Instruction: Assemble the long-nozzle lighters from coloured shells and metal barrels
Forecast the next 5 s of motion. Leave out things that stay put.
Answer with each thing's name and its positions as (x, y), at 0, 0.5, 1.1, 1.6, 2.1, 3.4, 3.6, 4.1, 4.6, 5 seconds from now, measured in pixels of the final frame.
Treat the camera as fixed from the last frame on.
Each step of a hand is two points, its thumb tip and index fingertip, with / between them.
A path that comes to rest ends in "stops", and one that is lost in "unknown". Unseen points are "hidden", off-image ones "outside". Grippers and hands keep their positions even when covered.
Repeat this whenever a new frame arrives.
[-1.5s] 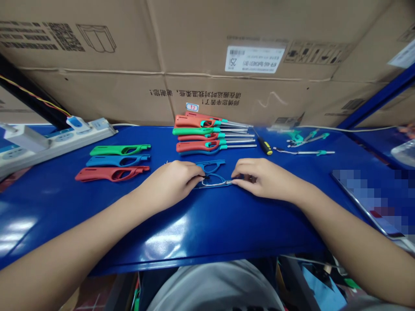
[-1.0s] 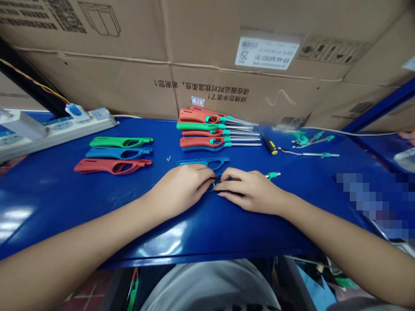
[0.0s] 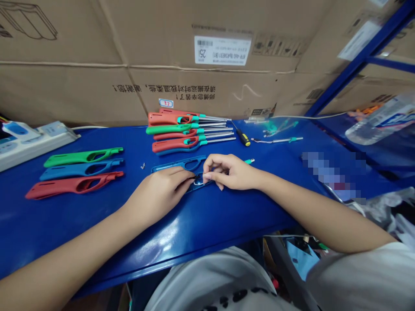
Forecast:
left hand: (192, 181)/(196, 179) (192, 182)/(196, 179) (189, 181)/(193, 181) (190, 181)/(192, 182) (190, 177)/(194, 180) (195, 189)/(202, 172) (197, 188)/(202, 173) (197, 188)/(204, 179) (191, 191)/(202, 181) (190, 190)/(201, 181)
right hand: (204, 178)/(208, 176) (209, 181)/(208, 180) (213, 181)/(211, 182) (212, 181)/(211, 183) (212, 182)/(210, 182) (211, 177)/(211, 176) (211, 175)/(211, 179) (211, 176)/(211, 179) (208, 177)/(210, 181) (210, 179)/(207, 183)

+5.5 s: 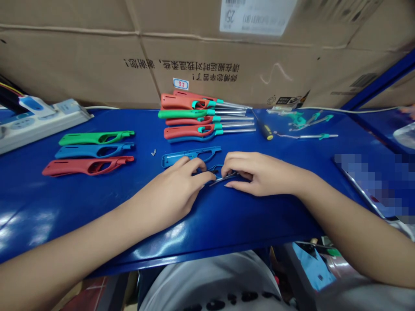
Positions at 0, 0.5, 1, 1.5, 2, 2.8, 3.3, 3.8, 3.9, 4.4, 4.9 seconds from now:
left hand: (200, 185)/(216, 180) (197, 186)/(214, 181) (195, 188)/(212, 183) (195, 187)/(212, 183) (195, 188)/(212, 183) (197, 189)/(212, 182) (195, 191)/(213, 184) stops
right hand: (229, 185)/(225, 182) (227, 182)/(235, 183) (228, 180)/(226, 180) (227, 180)/(225, 180) (227, 179)/(227, 179) (229, 176)/(224, 177) (230, 178)/(227, 181) (230, 181)/(230, 186) (230, 181)/(231, 186) (231, 181)/(228, 184) (231, 181)/(227, 183)

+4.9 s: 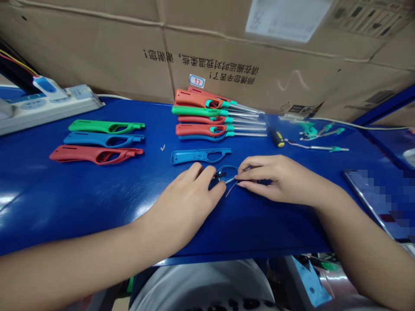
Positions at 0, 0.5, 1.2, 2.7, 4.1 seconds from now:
left hand: (201, 193)/(220, 188) (204, 192)/(222, 186) (213, 183)/(225, 172) (215, 186)/(225, 181) (214, 183)/(223, 179)
right hand: (243, 185)/(237, 186) (242, 188)/(233, 185) (261, 151)/(248, 147) unknown

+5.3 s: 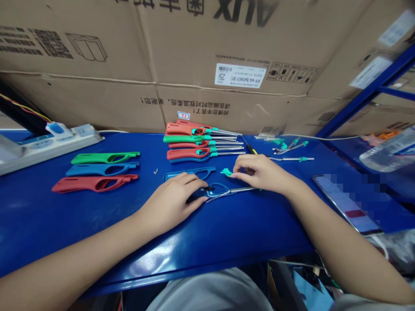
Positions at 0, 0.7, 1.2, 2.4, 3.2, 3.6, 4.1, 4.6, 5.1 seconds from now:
teal plastic trigger: (226, 172) (217, 187) (213, 190) (210, 190) (209, 191) (209, 196) (210, 198) (210, 196) (214, 191)
left hand: (205, 198)/(208, 189) (205, 200)/(208, 189) (204, 199)/(207, 189) (202, 200)/(206, 189) (202, 199)/(205, 190) (207, 205)/(208, 190) (209, 198)/(205, 200) (210, 200)/(202, 202) (208, 194)/(211, 193)
right hand: (232, 176)/(236, 177) (228, 188)/(227, 190) (222, 191)/(223, 194) (219, 191)/(222, 194) (219, 193)/(221, 197) (219, 199)/(220, 200) (217, 202)/(213, 190) (215, 203)/(205, 191) (219, 196)/(211, 188)

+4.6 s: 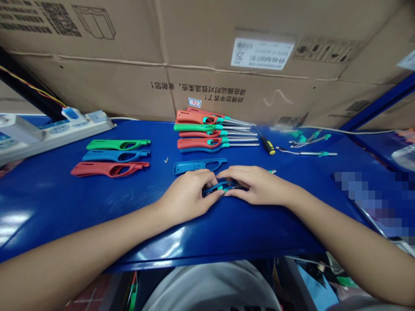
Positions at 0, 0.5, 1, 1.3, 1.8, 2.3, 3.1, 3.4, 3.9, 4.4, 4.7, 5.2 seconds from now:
clear plastic gas tank: hidden hidden hidden hidden (282, 127) (282, 127) (283, 126) (275, 121) (226, 175) (221, 178) (220, 179) (211, 172)
left hand: (221, 192)/(213, 193) (219, 185)/(222, 184) (216, 183)/(218, 181) (218, 185)/(221, 184) (218, 186)/(221, 182) (213, 195)/(221, 184) (208, 194)/(223, 183) (217, 186)/(224, 165) (221, 185)/(225, 181) (219, 186)/(223, 184) (219, 184)/(223, 184) (214, 172)/(215, 177)
right hand: (226, 195)/(216, 182) (231, 189)/(222, 179) (230, 187)/(221, 173) (228, 185)/(226, 180) (251, 145)/(248, 143) (284, 133)/(285, 128) (289, 131)/(285, 129) (259, 128)/(261, 125) (226, 178)/(227, 171) (226, 175)/(224, 174) (225, 180)/(221, 180) (230, 171)/(225, 169)

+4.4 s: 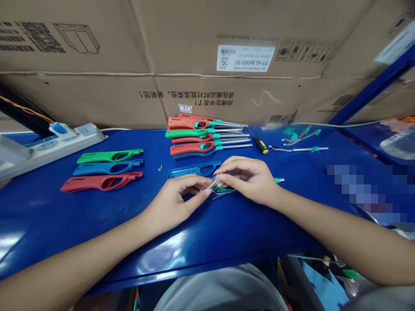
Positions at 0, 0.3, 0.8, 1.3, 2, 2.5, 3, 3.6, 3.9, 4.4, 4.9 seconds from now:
clear plastic gas tank: (213, 183) (211, 185) (203, 177) (200, 176) (201, 180) (203, 181) stops
left hand: (214, 190)/(217, 188) (213, 189)/(218, 188) (207, 177)/(208, 182) (205, 174)/(201, 189) (205, 179)/(209, 185) (206, 179)/(210, 185) (206, 180)/(209, 185) (208, 183)/(212, 188) (208, 183)/(211, 187) (209, 184)/(213, 189) (209, 184)/(210, 192)
right hand: (219, 179)/(217, 178) (218, 184)/(214, 184) (223, 174)/(219, 173) (218, 184)/(223, 183) (216, 183)/(217, 185) stops

